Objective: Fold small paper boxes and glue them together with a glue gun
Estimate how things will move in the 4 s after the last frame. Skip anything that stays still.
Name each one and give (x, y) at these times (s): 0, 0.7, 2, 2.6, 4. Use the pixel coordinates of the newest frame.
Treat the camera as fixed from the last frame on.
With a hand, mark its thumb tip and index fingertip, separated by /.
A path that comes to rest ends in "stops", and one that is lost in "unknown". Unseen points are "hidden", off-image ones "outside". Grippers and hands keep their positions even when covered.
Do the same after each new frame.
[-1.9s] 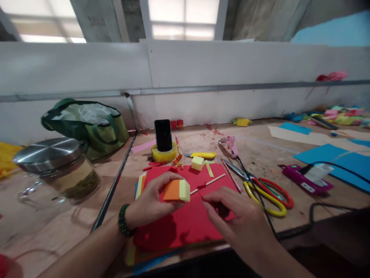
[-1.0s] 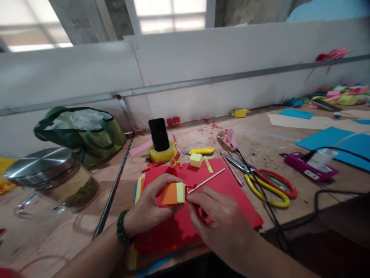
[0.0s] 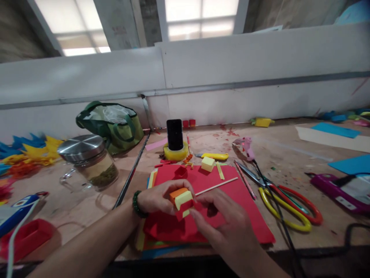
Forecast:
left hand: (178, 219)/(191, 197) (188, 210)/(193, 189) (187, 213)/(193, 191) (185, 216)/(194, 194) (185, 217)/(194, 196)
right hand: (197, 208)/(197, 206) (193, 215)/(193, 210) (200, 214)/(196, 203) (202, 201)/(198, 203) (206, 203)/(211, 180)

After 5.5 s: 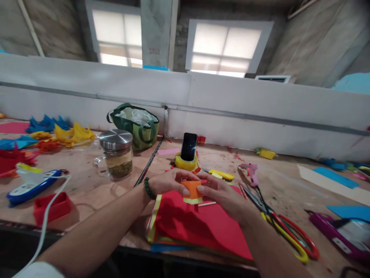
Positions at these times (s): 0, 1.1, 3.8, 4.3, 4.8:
orange paper box with yellow trim: (193, 191) (196, 173) (209, 141) stops
left hand: (190, 197)/(199, 183) (195, 182)/(196, 183) unknown
right hand: (198, 185)/(192, 176) (194, 173)/(197, 168) (209, 139)/(210, 137) stops

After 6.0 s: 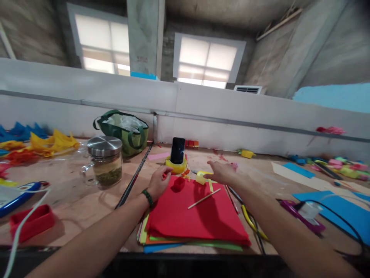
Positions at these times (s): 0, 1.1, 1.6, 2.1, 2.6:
yellow paper box: (201, 178) (193, 204) (197, 215) stops
orange zigzag paper strip: hidden hidden hidden (186, 174) (191, 164)
left hand: (169, 173)/(173, 171) (192, 215)/(201, 193) (167, 171)/(170, 172) (161, 170)/(163, 170) (162, 169)/(163, 168)
right hand: (205, 176)/(207, 164) (206, 213)/(190, 197) (207, 194)/(200, 192) (186, 173)/(184, 171) (195, 167)/(192, 167)

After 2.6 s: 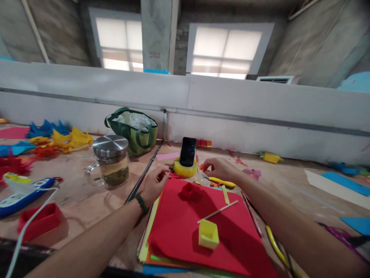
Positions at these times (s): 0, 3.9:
orange zigzag paper strip: (202, 167) (219, 176)
left hand: (169, 174)/(171, 172) (234, 172)/(231, 183)

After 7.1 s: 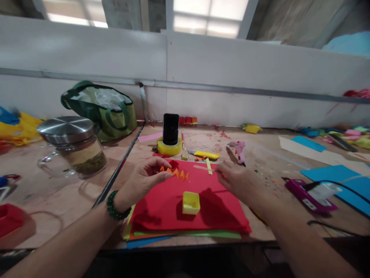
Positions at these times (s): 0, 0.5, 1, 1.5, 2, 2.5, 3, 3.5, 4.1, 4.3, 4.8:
orange zigzag paper strip: (175, 173) (190, 196) (190, 201) (188, 203) (190, 205) (187, 202) (186, 205) stops
thin wooden stick: (207, 169) (272, 188) (242, 181) (230, 182) (242, 185) (234, 188) (232, 197) (233, 198) (233, 195) (233, 194) (230, 192)
left hand: (175, 173)/(171, 170) (189, 199)/(184, 193) (188, 204)/(186, 201) (188, 204)/(186, 204) (191, 208)/(192, 207) (190, 213)/(195, 191) (191, 214)/(197, 200) stops
right hand: (220, 174)/(218, 176) (257, 191)/(267, 186) (221, 194)/(225, 188) (213, 200)/(214, 190) (217, 200)/(217, 191) (210, 205)/(207, 198) (207, 200)/(204, 204) (209, 206)/(205, 200) (208, 205)/(204, 201) (210, 203)/(207, 200) (210, 196)/(205, 200)

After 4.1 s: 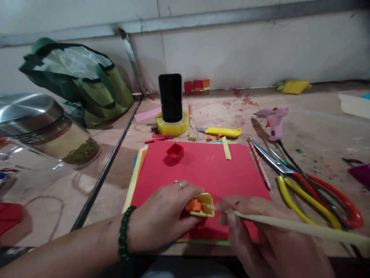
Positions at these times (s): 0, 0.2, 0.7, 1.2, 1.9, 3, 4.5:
yellow paper box: (202, 205) (203, 205) (202, 205) (202, 200) (186, 179) (167, 171) (178, 184)
orange zigzag paper strip: (194, 205) (194, 206) (194, 205) (193, 202) (175, 186) (170, 187) (184, 192)
thin wooden stick: (286, 225) (286, 222) (282, 224) (337, 255) hidden hidden hidden
left hand: (201, 216)/(207, 198) (202, 216)/(207, 199) (201, 216)/(207, 199) (203, 217)/(207, 188) (181, 191)/(178, 148) (174, 171)/(179, 169) (182, 200)/(196, 191)
right hand: (226, 219)/(219, 209) (230, 216)/(224, 208) (231, 211)/(222, 212) (279, 228)/(279, 229) (199, 202)/(200, 166) (178, 190)/(189, 178) (196, 199)/(201, 181)

